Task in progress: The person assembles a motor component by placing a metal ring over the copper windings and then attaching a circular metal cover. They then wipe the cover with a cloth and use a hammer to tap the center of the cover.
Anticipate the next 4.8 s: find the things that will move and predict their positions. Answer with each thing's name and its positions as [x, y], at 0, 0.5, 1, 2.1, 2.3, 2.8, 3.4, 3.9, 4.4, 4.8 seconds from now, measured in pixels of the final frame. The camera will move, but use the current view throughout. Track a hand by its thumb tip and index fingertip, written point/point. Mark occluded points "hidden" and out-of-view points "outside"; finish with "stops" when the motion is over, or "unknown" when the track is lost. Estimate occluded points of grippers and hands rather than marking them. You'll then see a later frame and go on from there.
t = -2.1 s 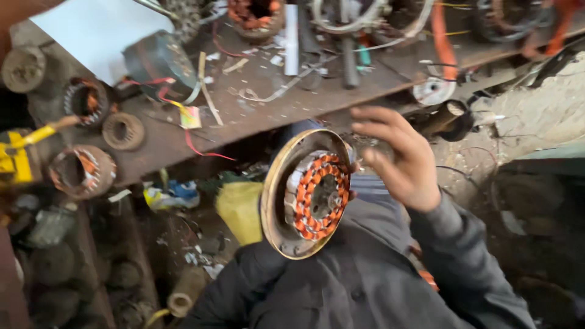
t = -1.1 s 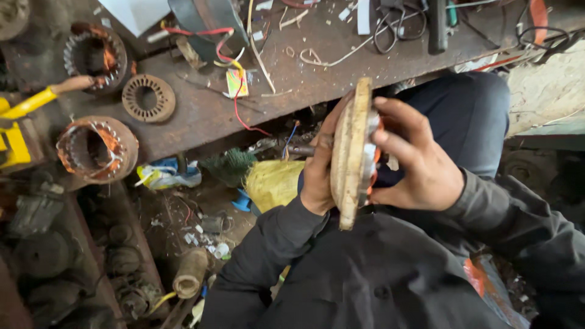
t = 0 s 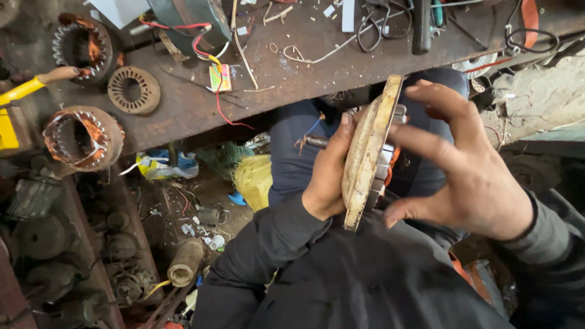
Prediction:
round motor housing with copper-wound stator: [373, 154] [369, 145] [347, 145] [339, 148] [339, 148] [336, 153] [333, 153] [334, 160] [345, 169] [349, 163]
left hand: [344, 112]/[393, 113] [341, 109]/[386, 105] [319, 110]/[364, 109] [318, 138]/[357, 134] [320, 139]/[358, 134] [314, 143]/[342, 135] [317, 146]/[342, 135] [325, 149]/[345, 136] [329, 153]/[345, 137] [323, 155]/[334, 136]
right hand: [388, 224]/[393, 131] [384, 182]/[394, 93] [376, 171]/[369, 105] [357, 202]/[381, 106] [359, 203]/[383, 105] [385, 196]/[422, 101] [408, 117]/[374, 115] [402, 140]/[377, 129] [417, 145]/[390, 133] [416, 120]/[394, 127]

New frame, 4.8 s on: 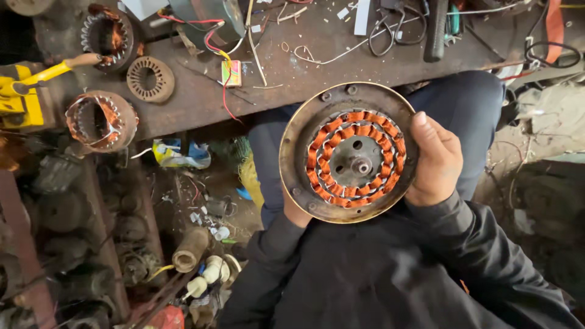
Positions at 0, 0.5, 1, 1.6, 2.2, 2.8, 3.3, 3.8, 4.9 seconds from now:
round motor housing with copper-wound stator: [351, 154] [342, 134] [329, 109] [330, 149] [343, 161] [319, 105] [320, 109] [328, 100] [352, 150]
silver metal ring with lugs: hidden hidden hidden outside outside outside outside [547, 17] [381, 214]
left hand: [327, 143]/[341, 126] [308, 134]/[302, 107] [321, 119]/[318, 94] [326, 140]/[321, 115] [327, 156]/[320, 132] [258, 109]/[279, 98] [265, 110]/[282, 98] [269, 109]/[283, 90] [294, 158]/[299, 141]
right hand: [425, 117]/[401, 122] [413, 103]/[389, 103] [394, 61]/[372, 65] [401, 105]/[378, 105] [410, 120]/[389, 124] outside unknown

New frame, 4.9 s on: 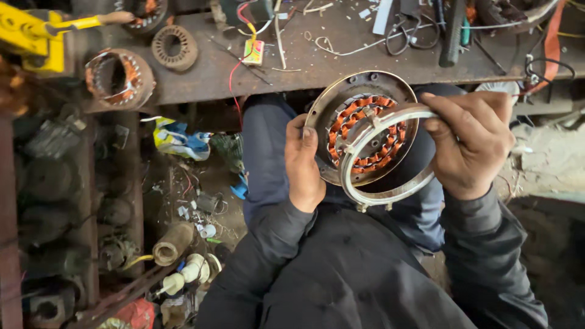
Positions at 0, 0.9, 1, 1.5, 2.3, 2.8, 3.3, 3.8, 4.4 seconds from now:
round motor housing with copper-wound stator: [363, 128] [387, 123] [389, 124] [388, 125] [392, 129] [373, 128] [373, 133] [368, 137] [389, 156]
silver metal ring with lugs: [395, 155] [400, 118] [401, 118] [399, 119] [394, 128] [375, 128] [373, 132] [367, 139] [395, 149]
left hand: [309, 130]/[314, 119] [341, 104]/[351, 99] [341, 104]/[353, 100] [340, 105]/[357, 103] [348, 111]/[353, 107] [316, 124]/[327, 109] [318, 125]/[329, 114] [310, 153]/[318, 136] [372, 163]/[376, 122]
right hand: [422, 116]/[429, 97] [416, 92]/[415, 76] [415, 93]/[414, 75] [413, 97]/[413, 79] [452, 120]/[456, 109] [427, 136]/[414, 129] [433, 139]/[414, 132] [430, 139]/[412, 125] [443, 142]/[417, 136]

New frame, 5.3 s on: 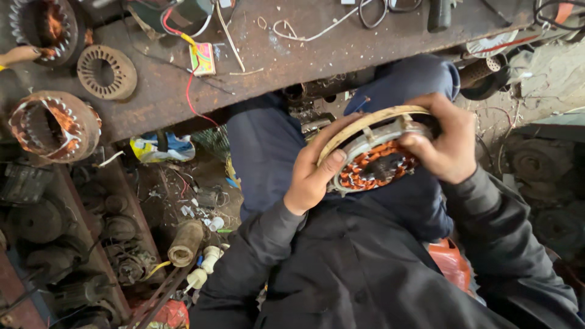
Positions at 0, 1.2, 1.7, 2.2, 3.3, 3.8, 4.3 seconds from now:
round motor housing with copper-wound stator: [378, 151] [369, 158] [373, 169] [345, 157] [286, 178] [279, 18] [279, 2]
silver metal ring with lugs: [379, 159] [367, 163] [373, 172] [345, 164] [287, 179] [282, 22] [282, 9]
left hand: [342, 153]/[352, 119] [370, 172]/[359, 130] [376, 177]/[367, 144] [309, 149]/[307, 131] [284, 186]/[271, 161] [272, 35]/outside [271, 10]/outside
right hand: [402, 136]/[410, 107] [385, 163]/[379, 129] [395, 168]/[387, 144] [400, 142]/[394, 109] [296, 180]/[291, 157] [293, 28]/outside [294, 8]/outside

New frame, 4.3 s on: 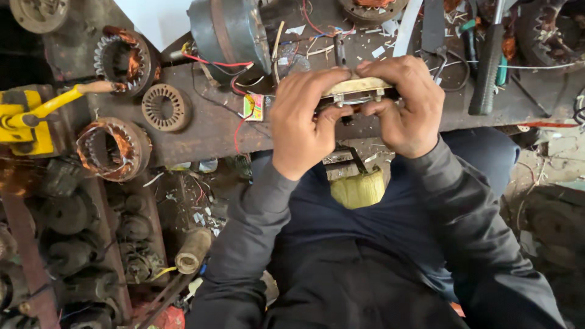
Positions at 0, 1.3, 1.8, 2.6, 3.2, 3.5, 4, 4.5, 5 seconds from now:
round motor housing with copper-wound stator: [355, 92] [387, 84] [378, 79] [370, 105] [379, 126] [373, 134] [367, 127] [356, 124] [349, 121]
silver metal ring with lugs: [356, 99] [387, 91] [378, 85] [376, 110] [386, 130] [380, 139] [373, 131] [365, 128] [359, 124]
left hand: [347, 99]/[342, 71] [386, 95]/[378, 53] [379, 76]/[370, 37] unknown
right hand: [364, 93]/[372, 67] [388, 99]/[399, 60] [385, 74]/[397, 42] [452, 63]/[413, 63] [449, 69]/[417, 71] [437, 72]/[408, 80] [441, 72]/[412, 85] [435, 72]/[400, 80] [421, 74]/[389, 80]

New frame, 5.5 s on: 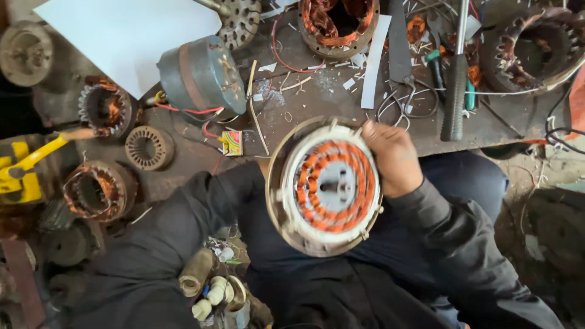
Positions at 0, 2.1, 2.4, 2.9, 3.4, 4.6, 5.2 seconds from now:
circular metal cover: hidden outside outside outside hidden [423, 143] [422, 164]
crumpled white plastic bag: hidden hidden [361, 58] [364, 165] stops

